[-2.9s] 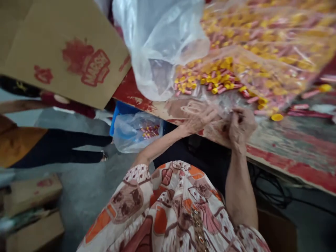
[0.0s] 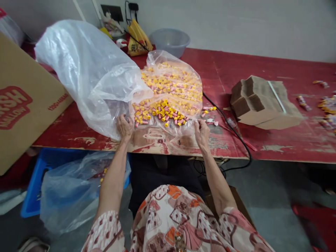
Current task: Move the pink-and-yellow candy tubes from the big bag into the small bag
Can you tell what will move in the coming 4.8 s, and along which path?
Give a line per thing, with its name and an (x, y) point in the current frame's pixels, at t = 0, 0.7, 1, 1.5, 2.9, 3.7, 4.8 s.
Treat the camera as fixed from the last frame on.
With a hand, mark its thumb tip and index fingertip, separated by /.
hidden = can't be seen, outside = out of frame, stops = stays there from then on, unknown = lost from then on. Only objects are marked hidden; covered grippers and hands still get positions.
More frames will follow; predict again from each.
pink-and-yellow candy tube: hidden hidden (164, 128) (164, 137) hidden (152, 143) hidden
small clear plastic bag: (125, 120) (124, 126) (153, 131) (162, 137) hidden (154, 139) (164, 134)
left hand: (128, 118)/(127, 114) (126, 120)/(125, 120) (150, 126)/(149, 125) (160, 136)/(161, 136) (128, 108)/(126, 109) (155, 132)/(155, 132) (159, 136)/(159, 135)
right hand: (196, 119)/(194, 121) (170, 126)/(166, 123) (162, 127)/(164, 128) (172, 133)/(169, 126) (162, 133)/(157, 133) (162, 132)/(161, 130) (181, 128)/(177, 124)

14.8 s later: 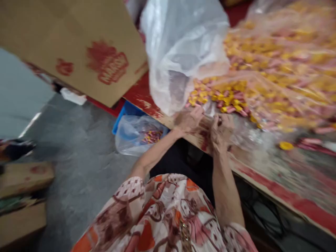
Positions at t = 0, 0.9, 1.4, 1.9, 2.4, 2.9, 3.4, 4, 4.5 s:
small clear plastic bag: (202, 119) (202, 111) (206, 115) (209, 116) (152, 131) hidden hidden hidden hidden
left hand: (204, 114)/(203, 115) (209, 112)/(203, 112) (211, 110)/(204, 113) (212, 117)/(211, 118) (154, 126)/(154, 129) (169, 106)/(170, 105) (183, 67)/(181, 66) (182, 97)/(184, 93) (172, 87)/(175, 95)
right hand: (219, 116)/(216, 120) (225, 109)/(222, 104) (224, 112)/(222, 110) (225, 113)/(223, 107) (216, 117)/(214, 113) (212, 115)/(213, 115) (214, 110)/(212, 112) (215, 113)/(213, 113) (215, 115)/(213, 113)

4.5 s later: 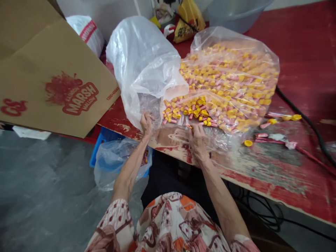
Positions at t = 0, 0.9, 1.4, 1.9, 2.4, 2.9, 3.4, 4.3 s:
pink-and-yellow candy tube: (190, 127) (183, 128) (187, 133) (188, 133) hidden hidden hidden (156, 123)
pink-and-yellow candy tube: hidden hidden hidden hidden (196, 124) (196, 124) (195, 127) (190, 129)
small clear plastic bag: (149, 118) (171, 127) (185, 132) (186, 132) (182, 135) (186, 136) (182, 134) (154, 122)
right hand: (190, 128)/(187, 127) (185, 128)/(187, 130) (196, 126)/(192, 124) (203, 125)/(199, 122) (200, 126)/(198, 123) (194, 125)/(191, 124) (196, 128)/(192, 127) (192, 128)/(189, 127)

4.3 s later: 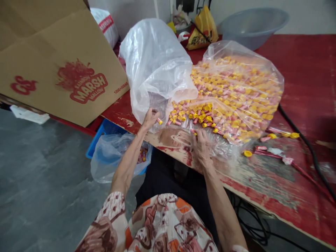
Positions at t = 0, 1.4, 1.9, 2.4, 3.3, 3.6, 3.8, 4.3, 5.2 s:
pink-and-yellow candy tube: (160, 122) (185, 148) (185, 140) (183, 145) hidden hidden hidden hidden hidden
pink-and-yellow candy tube: (193, 132) (205, 136) hidden hidden hidden hidden hidden hidden hidden
pink-and-yellow candy tube: hidden hidden hidden hidden (198, 128) (193, 132) stops
small clear plastic bag: (159, 120) (188, 143) (185, 137) (185, 141) (183, 133) (183, 136) (180, 139) (134, 152) hidden
left hand: (158, 113)/(156, 112) (189, 138)/(189, 137) (185, 132)/(187, 131) (184, 135)/(188, 133) (181, 131)/(183, 130) (181, 132)/(182, 132) (179, 134)/(180, 134) (134, 149)/(136, 143) (159, 114)/(163, 110)
right hand: (195, 132)/(192, 130) (205, 136)/(201, 132) (203, 126)/(201, 121) (203, 126)/(203, 123) (197, 130)/(195, 128) (190, 132)/(189, 130) stops

